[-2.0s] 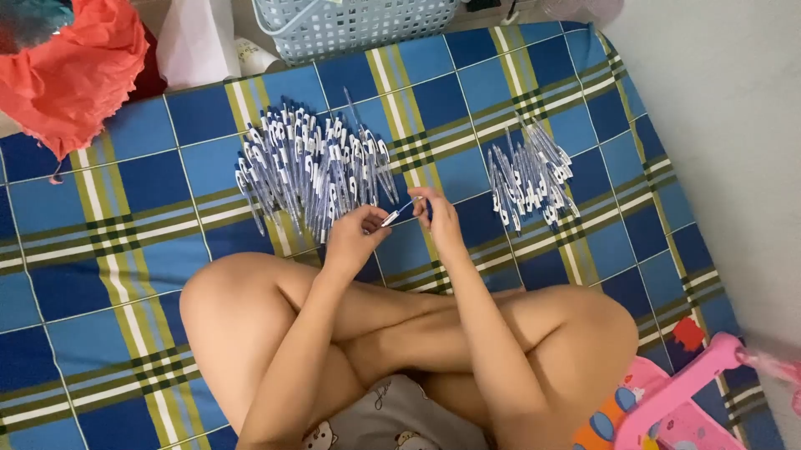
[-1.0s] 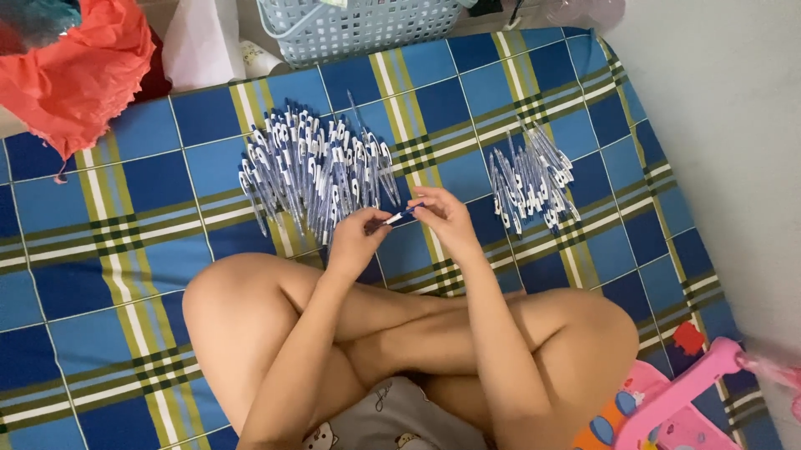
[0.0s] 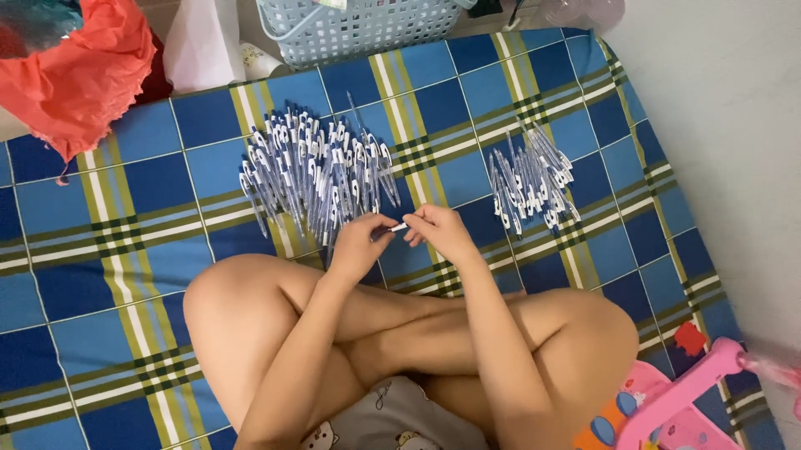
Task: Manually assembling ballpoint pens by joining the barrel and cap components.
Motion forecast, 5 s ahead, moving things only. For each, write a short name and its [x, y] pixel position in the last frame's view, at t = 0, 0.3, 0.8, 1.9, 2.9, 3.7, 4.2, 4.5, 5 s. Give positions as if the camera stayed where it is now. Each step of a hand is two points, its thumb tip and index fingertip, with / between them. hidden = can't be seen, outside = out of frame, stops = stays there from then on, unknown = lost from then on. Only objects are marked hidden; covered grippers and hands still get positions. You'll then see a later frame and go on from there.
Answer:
clear ballpoint pen with white clip: [394, 229] [395, 235] [474, 184] [491, 187] stops
clear ballpoint pen with white clip: [390, 175] [390, 175] [390, 175] [385, 176] [396, 226] [404, 237] [400, 223] [388, 207] [371, 233]
thin pen refill with blue end: hidden hidden hidden hidden hidden [450, 219] [416, 229] [420, 220] [432, 218]
left hand: [393, 235]/[397, 226] [391, 239]/[396, 230] [399, 237]/[399, 227] [390, 242]/[385, 231] [409, 235]/[411, 222] [416, 243]/[417, 235] [398, 217]/[399, 224] [385, 203]/[389, 207] [378, 222]/[375, 198]
right hand: [405, 217]/[407, 229] [399, 235]/[400, 236] [476, 202]/[481, 209] [390, 203]/[403, 202] [419, 221]/[421, 219] [478, 204]/[468, 203] [420, 219]/[410, 227] [432, 222]/[426, 217] [450, 209]/[441, 215]

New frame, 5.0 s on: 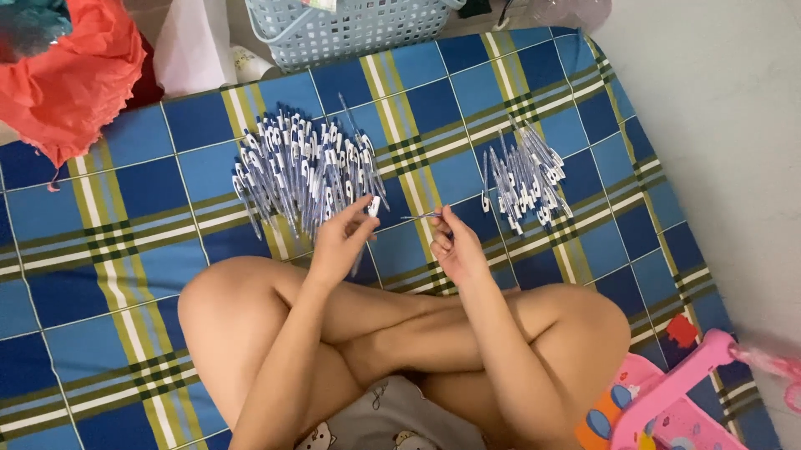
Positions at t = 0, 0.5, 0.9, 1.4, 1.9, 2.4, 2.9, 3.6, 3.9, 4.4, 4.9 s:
clear ballpoint pen with white clip: [367, 231] [367, 234] [374, 229] [381, 237] [383, 236] [388, 238] [386, 234] [394, 245] [412, 239] [505, 193] hidden
left hand: [373, 221]/[370, 197] [364, 215]/[372, 200] [386, 230]/[380, 204] [388, 239]/[390, 230] [391, 240]/[393, 231] [395, 242]/[398, 231] [385, 236]/[392, 229] [393, 248]/[399, 245] [395, 248]/[404, 216] [392, 259]/[388, 236] [390, 262]/[385, 236]
right hand: [445, 207]/[436, 213] [442, 206]/[433, 213] [449, 204]/[438, 211] [449, 202]/[438, 212] [452, 212]/[438, 206] [438, 213]/[429, 212] [419, 225]/[410, 223] [406, 235]/[404, 262] [414, 248]/[413, 244] [491, 206]/[495, 218] [384, 210]/[392, 209]

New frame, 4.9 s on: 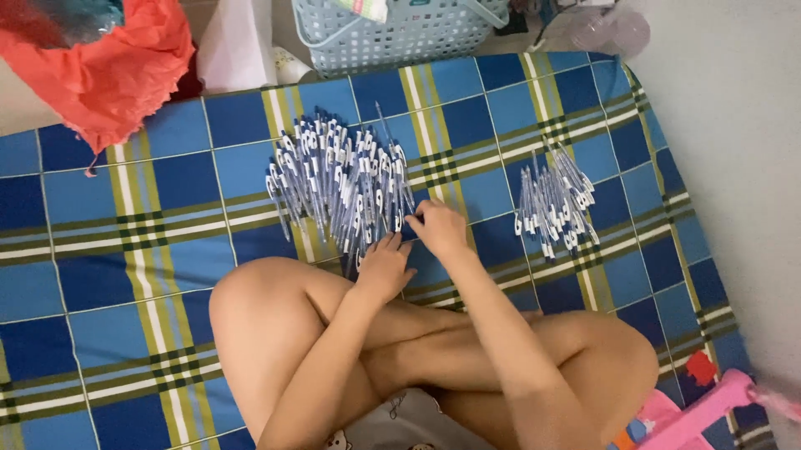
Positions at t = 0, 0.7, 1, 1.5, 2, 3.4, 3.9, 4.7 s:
clear ballpoint pen with white clip: [408, 196] [418, 248] [432, 251] [438, 251] [425, 245] [407, 246] [407, 238] [413, 245]
thin pen refill with blue end: hidden hidden hidden hidden [459, 251] [454, 230] [459, 232] [452, 236]
left hand: [412, 271]/[409, 245] [423, 241]/[420, 239] [437, 261]/[440, 250] [439, 254]/[443, 250] [426, 246]/[429, 245] [410, 236]/[396, 203] [411, 246]/[412, 231] [414, 252]/[421, 240]
right hand: [409, 219]/[417, 218] [422, 282]/[424, 284] [449, 234]/[450, 237] [476, 230]/[465, 226] [463, 233]/[456, 231] [471, 225]/[465, 235] [481, 224]/[476, 233] [459, 230]/[456, 224]

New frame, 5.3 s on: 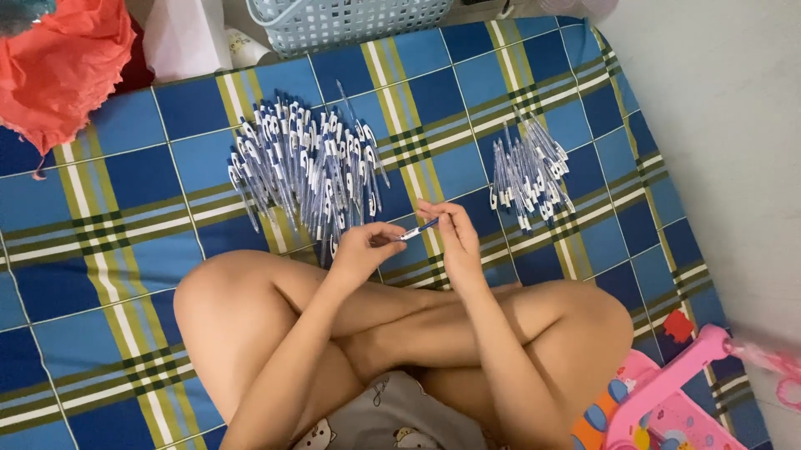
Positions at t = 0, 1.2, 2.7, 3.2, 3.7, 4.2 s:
clear ballpoint pen with white clip: hidden hidden [376, 158] [384, 165] [368, 224] [405, 239]
left hand: [404, 246]/[405, 232] [398, 247]/[404, 237] [393, 236]/[395, 226] [389, 232]/[389, 228] [382, 217]/[371, 206] [410, 247]/[417, 231]
right hand: [445, 214]/[430, 210] [421, 230]/[422, 252] [426, 195]/[430, 193] [394, 200]/[401, 200] [373, 269]/[373, 269] [431, 223]/[429, 225]

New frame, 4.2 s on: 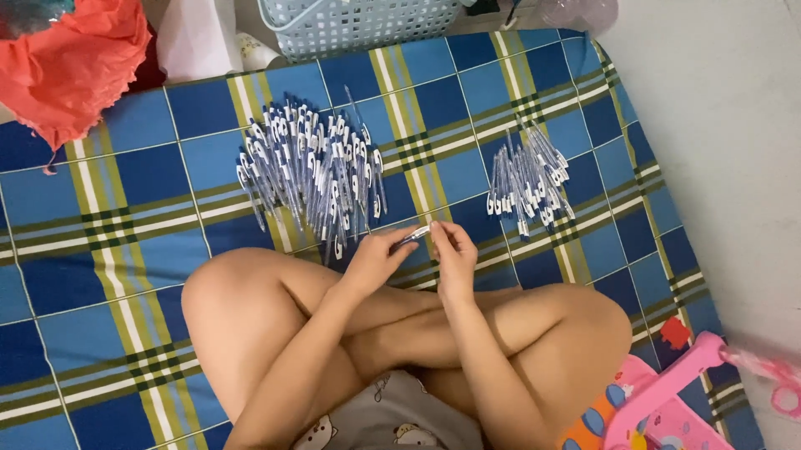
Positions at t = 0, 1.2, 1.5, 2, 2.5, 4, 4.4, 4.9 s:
clear ballpoint pen with white clip: [409, 239] [398, 219] [378, 213] [382, 230] [384, 238] [393, 245] [400, 246] [399, 245]
thin pen refill with blue end: hidden [424, 238] [419, 220] [432, 227] [431, 231] [433, 233] [425, 230] [423, 233]
left hand: [414, 247]/[421, 232] [394, 216]/[396, 219] [377, 214]/[380, 213] [387, 230]/[388, 210] [389, 232]/[392, 210] [399, 253]/[402, 238] stops

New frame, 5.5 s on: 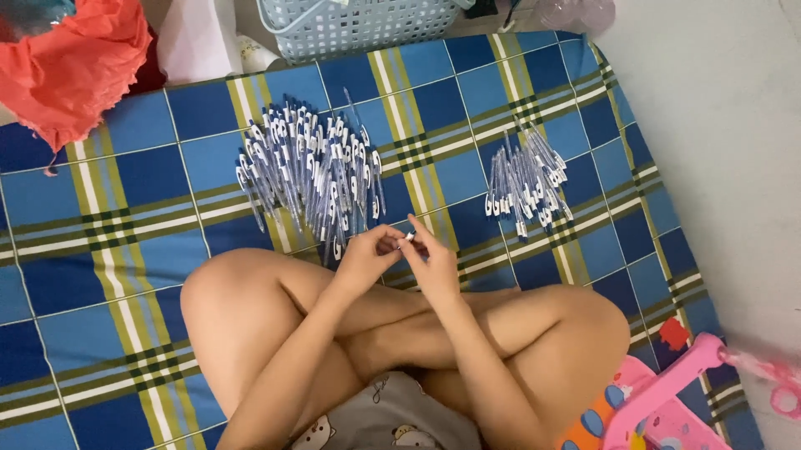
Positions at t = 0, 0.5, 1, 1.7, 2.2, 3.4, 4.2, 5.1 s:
clear ballpoint pen with white clip: [403, 241] [498, 217] stops
clear ballpoint pen with white clip: hidden [334, 178] [335, 193] [427, 225] [404, 227] [386, 193] [381, 235] [382, 227]
thin pen refill with blue end: hidden hidden hidden hidden hidden [421, 208] [436, 195] [433, 209]
left hand: [404, 254]/[405, 238] [347, 206]/[332, 191] [345, 204]/[330, 191] [406, 259]/[410, 228] [403, 231]/[407, 225] [385, 193]/[386, 193] [384, 222]/[383, 206] [391, 234]/[392, 218]
right hand: [403, 240]/[409, 217] [486, 201]/[488, 181] [454, 210]/[460, 194] [451, 196]/[443, 194] [430, 205]/[423, 199] [416, 212]/[409, 207] [451, 190]/[443, 198] [470, 187]/[454, 197]

